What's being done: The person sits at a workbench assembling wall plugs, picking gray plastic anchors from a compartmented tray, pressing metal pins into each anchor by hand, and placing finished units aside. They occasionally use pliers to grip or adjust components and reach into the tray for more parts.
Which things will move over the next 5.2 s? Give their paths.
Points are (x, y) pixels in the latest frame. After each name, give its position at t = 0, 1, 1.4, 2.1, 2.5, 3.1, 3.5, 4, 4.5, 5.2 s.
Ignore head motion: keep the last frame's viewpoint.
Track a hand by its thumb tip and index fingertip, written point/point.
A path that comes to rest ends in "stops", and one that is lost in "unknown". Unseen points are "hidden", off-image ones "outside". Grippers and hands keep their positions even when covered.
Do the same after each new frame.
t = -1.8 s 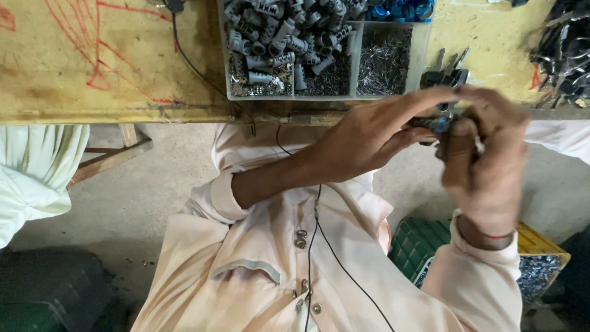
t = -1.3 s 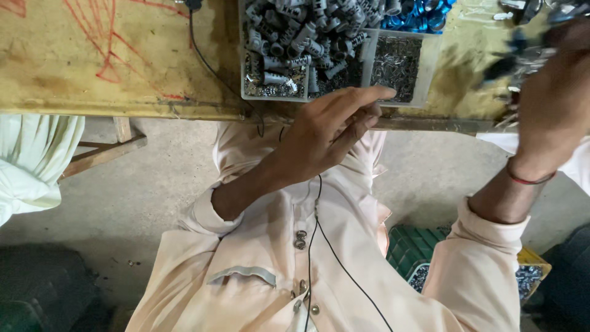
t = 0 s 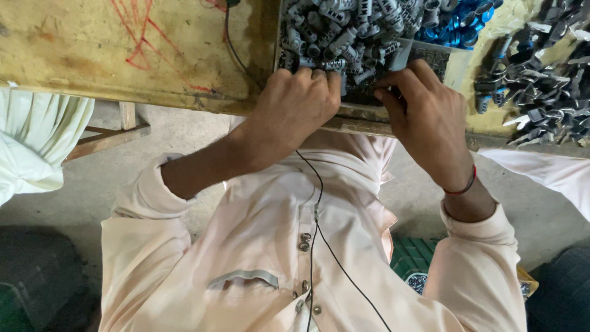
tiny metal shutter piece: hidden (383, 89) (387, 91) (388, 90) (389, 94) (386, 97) (386, 100) (387, 102) (383, 95) (387, 109)
thin metal pin: hidden hidden hidden hidden hidden hidden hidden (426, 86) (385, 102) (390, 113)
left hand: (316, 94)/(319, 94) (372, 94)/(377, 80) (376, 93)/(381, 80) (380, 94)/(382, 80) (383, 100)/(383, 89) (380, 100)/(383, 95) (381, 104)/(384, 98) (381, 106)/(381, 99) (373, 95)/(381, 91) (377, 112)/(382, 100)
right hand: (380, 91)/(384, 85) (397, 91)/(395, 92) (398, 91)/(389, 96) (396, 94)/(399, 93) (393, 93)/(401, 83) (432, 94)/(440, 93) (419, 99)/(426, 89) (439, 86)/(439, 83) (385, 102)/(400, 101) (390, 113)/(403, 108)

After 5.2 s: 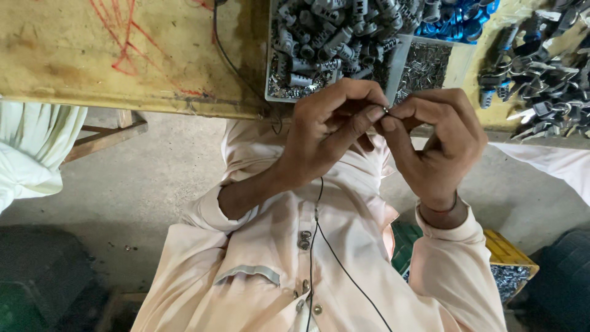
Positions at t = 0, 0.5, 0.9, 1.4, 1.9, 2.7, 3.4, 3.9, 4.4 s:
gray lock cylinder: hidden (386, 47) (386, 47) (391, 54) (389, 64) (369, 134) (368, 134) (366, 136) (366, 140)
tiny metal shutter piece: (385, 110) (367, 146) (362, 157) (367, 148) (365, 146) (357, 134) (361, 136) (360, 134) hidden
left hand: (374, 114)/(379, 101) (362, 148)/(367, 141) (355, 160)/(359, 153) (360, 151)/(364, 146) (358, 148)/(362, 143) (351, 138)/(356, 132) (352, 140)/(350, 137) (353, 140)/(352, 135) (353, 143)/(348, 139)
right hand: (388, 113)/(402, 108) (369, 151)/(381, 144) (376, 139)/(386, 127) (387, 74)/(396, 69) (388, 70)/(399, 57) (374, 132)/(367, 117) (375, 127)/(367, 116) (382, 135)/(365, 119) (379, 135)/(364, 123)

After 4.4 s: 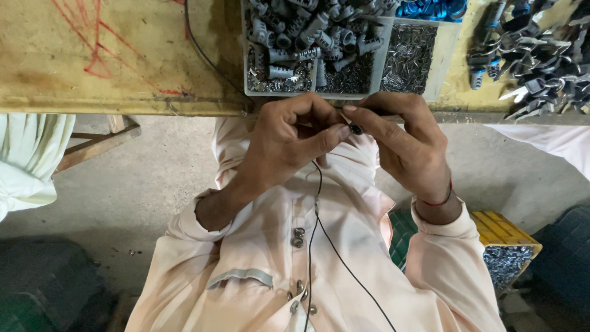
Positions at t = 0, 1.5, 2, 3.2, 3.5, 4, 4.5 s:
bunch of keys with lock cylinders: (490, 53) (490, 53) (490, 53) (490, 53) (490, 53) (495, 67) (548, 96)
gray lock cylinder: (355, 127) (366, 106) (372, 101) (371, 103) (373, 103) (374, 103) (415, 108)
blue metal cap: hidden hidden (402, 95) (376, 107) (379, 107) (379, 107) (421, 114)
left hand: (342, 132)/(338, 128) (363, 116)/(368, 107) (359, 120)/(367, 110) (368, 110)/(381, 91) (371, 111)/(382, 94) (375, 115)/(383, 95) (412, 122)/(430, 97)

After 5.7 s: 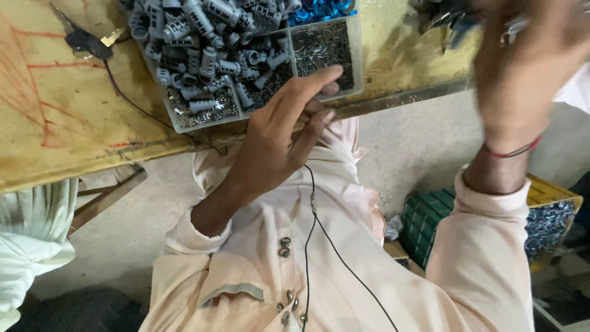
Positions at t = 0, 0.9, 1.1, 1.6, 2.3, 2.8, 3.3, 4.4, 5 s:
bunch of keys with lock cylinders: (452, 17) (386, 39) stops
tiny metal shutter piece: hidden hidden hidden hidden (286, 91) (286, 94) (296, 100) (299, 107) (301, 132)
left hand: (330, 112)/(331, 75) (222, 114)/(226, 111) (229, 114)/(230, 110) (234, 121)/(226, 115) (273, 97)/(273, 83) (279, 99)/(275, 86) (291, 105)/(289, 95) (283, 115)/(291, 105) (291, 138)/(300, 132)
right hand: (448, 23)/(467, 6) (292, 88)/(289, 77) (288, 88)/(290, 77) (290, 89)/(291, 77) (299, 85)/(295, 88) (295, 90)/(296, 88) (343, 66)/(351, 60) (309, 107)/(316, 108) (306, 134)/(312, 126)

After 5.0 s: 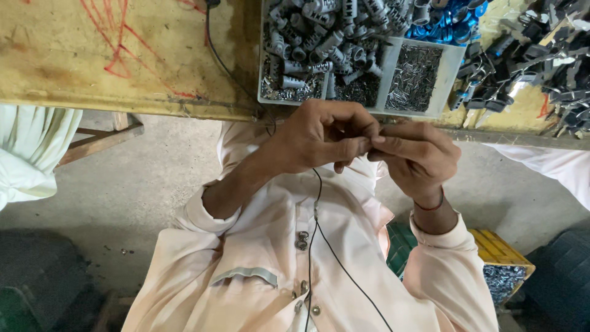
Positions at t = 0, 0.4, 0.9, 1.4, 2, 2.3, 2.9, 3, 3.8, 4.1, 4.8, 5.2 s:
gray lock cylinder: (373, 66) (373, 66) (373, 66) (385, 79) (369, 137) (362, 133) (354, 125) (355, 122) (373, 120) (379, 118) (366, 141) (371, 150)
blue metal cap: hidden hidden hidden hidden hidden hidden hidden hidden (483, 62) (390, 124) (372, 142) (378, 149)
tiny metal shutter piece: (371, 141) (364, 152) (362, 156) (357, 146) (360, 140) (355, 129) hidden hidden hidden hidden hidden hidden
left hand: (367, 144)/(372, 140) (362, 157)/(366, 150) (355, 159)/(362, 154) (348, 149)/(355, 144) (354, 143)/(350, 139) (351, 136)/(346, 131) (356, 129)/(352, 116) (347, 130)/(350, 118) (365, 133)/(371, 122) (364, 135)/(371, 128) (359, 159)/(375, 142) (374, 157)/(382, 133)
right hand: (367, 143)/(383, 138) (363, 156)/(377, 150) (367, 159)/(374, 148) (376, 73)/(387, 62) (364, 136)/(379, 123) (365, 133)/(368, 122) (384, 136)/(393, 109) (452, 75)/(457, 68) (479, 48)/(476, 47) (396, 134)/(394, 115) (379, 144)/(389, 120) (382, 139)/(395, 106)

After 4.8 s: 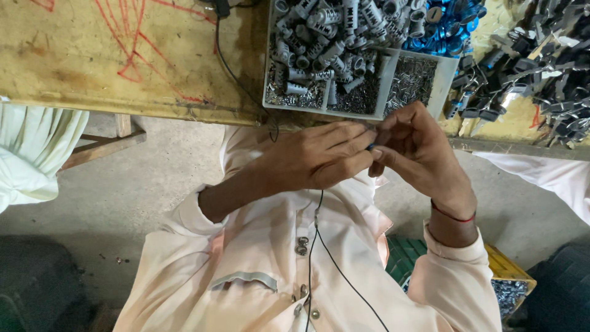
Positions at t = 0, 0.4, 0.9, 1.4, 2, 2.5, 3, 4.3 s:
bunch of keys with lock cylinders: (478, 90) (478, 90) (478, 90) (478, 90) (478, 90) (478, 90) (489, 92) (468, 184)
gray lock cylinder: (366, 146) (371, 154) (373, 122) (376, 128) (378, 119) (372, 121) (375, 121) (441, 167)
blue metal cap: (372, 148) (377, 154) (382, 124) (384, 131) (385, 122) (377, 125) (380, 124) (447, 169)
left hand: (358, 164)/(374, 147) (373, 162)/(381, 138) (374, 135)/(386, 113) (375, 141)/(388, 119) (374, 132)/(391, 107) (367, 132)/(382, 113) (372, 131)/(385, 112) (422, 166)/(457, 146)
right hand: (377, 150)/(387, 127) (381, 145)/(393, 114) (455, 108)/(453, 107) (457, 112)/(455, 113) (564, 128)/(534, 127) (553, 102)/(548, 95) (496, 98)/(498, 89) (488, 189)/(498, 180)

